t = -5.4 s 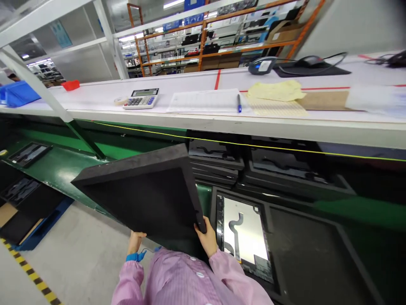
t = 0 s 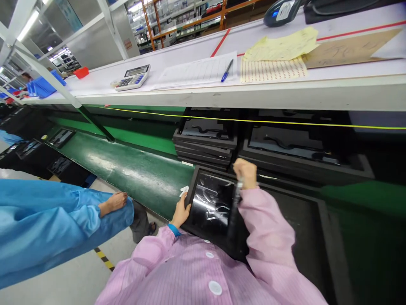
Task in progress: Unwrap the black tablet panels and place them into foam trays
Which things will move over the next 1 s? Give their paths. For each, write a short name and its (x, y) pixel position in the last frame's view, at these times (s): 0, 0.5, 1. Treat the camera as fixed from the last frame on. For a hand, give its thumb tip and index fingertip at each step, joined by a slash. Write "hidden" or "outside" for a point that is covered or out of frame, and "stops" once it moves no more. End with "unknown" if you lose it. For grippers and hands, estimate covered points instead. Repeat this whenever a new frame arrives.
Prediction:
black tablet panel with silver back: (234, 216) (285, 233) (215, 205)
right hand: (227, 161)/(228, 165) (298, 154)/(276, 167) (209, 158)/(214, 160)

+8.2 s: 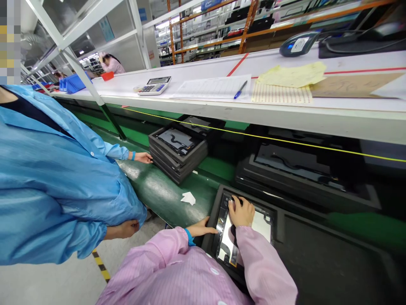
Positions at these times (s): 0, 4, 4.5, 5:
empty black foam tray: (336, 267) (177, 189) (173, 181) (165, 179)
left hand: (219, 228)/(218, 223) (149, 195)/(155, 196) (158, 187)/(160, 187) (158, 182)/(155, 183)

